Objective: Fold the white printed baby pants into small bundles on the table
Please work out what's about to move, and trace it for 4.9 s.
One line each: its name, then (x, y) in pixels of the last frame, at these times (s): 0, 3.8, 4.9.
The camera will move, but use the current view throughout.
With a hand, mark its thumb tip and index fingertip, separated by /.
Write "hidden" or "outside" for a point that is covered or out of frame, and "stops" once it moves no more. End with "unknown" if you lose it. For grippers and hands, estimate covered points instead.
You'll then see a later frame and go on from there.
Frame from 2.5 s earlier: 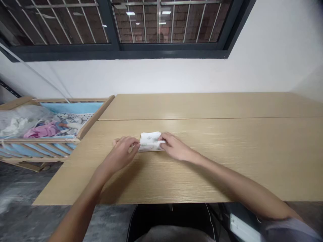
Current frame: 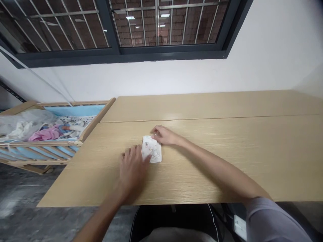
white printed baby pants: (152, 149) (125, 206) (163, 147)
left hand: (149, 156)/(143, 150) (75, 176)/(65, 172) (172, 141)/(165, 140)
right hand: (152, 137)/(152, 133) (164, 188)/(162, 174) (172, 118)/(172, 117)

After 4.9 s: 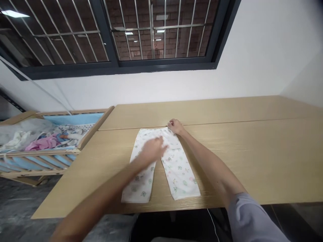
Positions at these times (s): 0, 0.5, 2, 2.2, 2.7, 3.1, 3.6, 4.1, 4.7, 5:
white printed baby pants: (160, 153) (158, 155) (141, 163) (142, 166) (141, 162) (146, 175) (145, 151) stops
left hand: (168, 147)/(162, 147) (195, 190)/(191, 195) (143, 220)/(140, 201) (143, 219)/(140, 199) (129, 213)/(132, 198) unknown
right hand: (169, 125)/(169, 124) (169, 128)/(169, 127) (130, 186)/(121, 175) (137, 145)/(135, 138) (139, 179)/(136, 174) (156, 218)/(149, 214) (150, 137)/(150, 137) (140, 151)/(135, 143) (142, 141)/(137, 134) (144, 149)/(142, 141)

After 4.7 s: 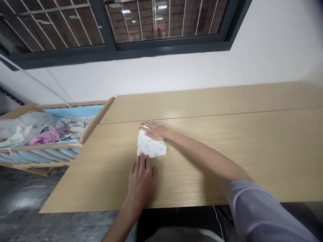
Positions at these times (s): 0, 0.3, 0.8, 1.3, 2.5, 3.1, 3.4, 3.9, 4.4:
white printed baby pants: (151, 143) (150, 143) (152, 143) (152, 136) (153, 137) (152, 131) (153, 136) (155, 148) (153, 148)
left hand: (154, 167)/(148, 156) (144, 164)/(148, 158) (140, 157)/(141, 159) (141, 130)/(143, 132) (150, 145)/(143, 129) (145, 137)/(148, 132) (148, 141)/(144, 132) (151, 154)/(144, 146) (167, 171)/(158, 159)
right hand: (145, 134)/(140, 127) (148, 143)/(145, 134) (164, 153)/(164, 155) (161, 126)/(160, 127) (161, 142)/(161, 127) (162, 135)/(156, 130) (155, 125)/(155, 113) (152, 137)/(150, 130) (150, 155)/(141, 148)

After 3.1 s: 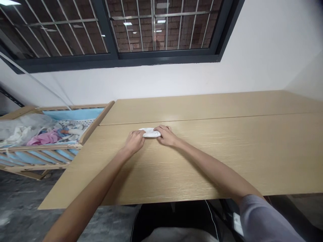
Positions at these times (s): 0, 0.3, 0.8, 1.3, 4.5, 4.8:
white printed baby pants: (150, 132) (151, 136) (152, 148) (150, 148) (90, 222) (136, 184)
left hand: (143, 138)/(147, 133) (146, 141)/(143, 133) (148, 153)/(142, 147) (163, 170)/(155, 159) unknown
right hand: (159, 137)/(154, 132) (153, 126)/(153, 116) (150, 138)/(148, 132) (147, 155)/(139, 149) (133, 213)/(126, 201) (175, 155)/(165, 143)

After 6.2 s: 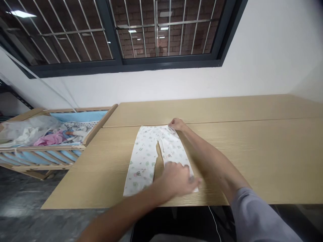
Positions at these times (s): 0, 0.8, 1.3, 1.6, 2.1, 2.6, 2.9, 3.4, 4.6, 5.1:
white printed baby pants: (158, 153) (145, 158) (143, 163) (142, 164) (142, 159) (143, 162) (141, 159) (147, 174) (146, 146) (147, 149)
left hand: (197, 175)/(182, 174) (145, 183)/(141, 201) (128, 191)/(125, 208) (127, 198)/(125, 199) (144, 215)/(143, 191) (144, 213)/(142, 191) (135, 209)/(137, 194) (124, 225)/(141, 214) (151, 174)/(146, 167) (148, 172)/(146, 165)
right hand: (169, 125)/(171, 126) (148, 122)/(148, 119) (140, 127)/(138, 125) (133, 133)/(135, 129) (135, 180)/(125, 167) (144, 135)/(141, 128) (147, 188)/(141, 181) (166, 210)/(152, 209) (136, 164)/(129, 157) (141, 139)/(138, 131)

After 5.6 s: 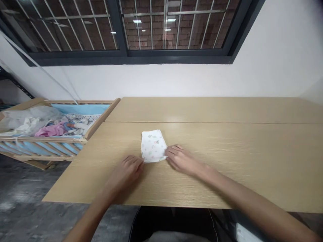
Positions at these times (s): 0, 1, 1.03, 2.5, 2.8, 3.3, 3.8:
white printed baby pants: (153, 146) (157, 138) (157, 139) (159, 143) stops
left hand: (140, 165)/(142, 168) (163, 146)/(156, 132) (163, 147)/(157, 133) (156, 145)/(152, 140) (165, 155)/(165, 149) (170, 166)/(168, 152) (151, 141)/(148, 143)
right hand: (168, 159)/(165, 159) (158, 145)/(154, 135) (158, 146)/(154, 135) (160, 132)/(163, 127) (158, 135)/(152, 129) (160, 144)/(151, 138) (164, 128)/(162, 123)

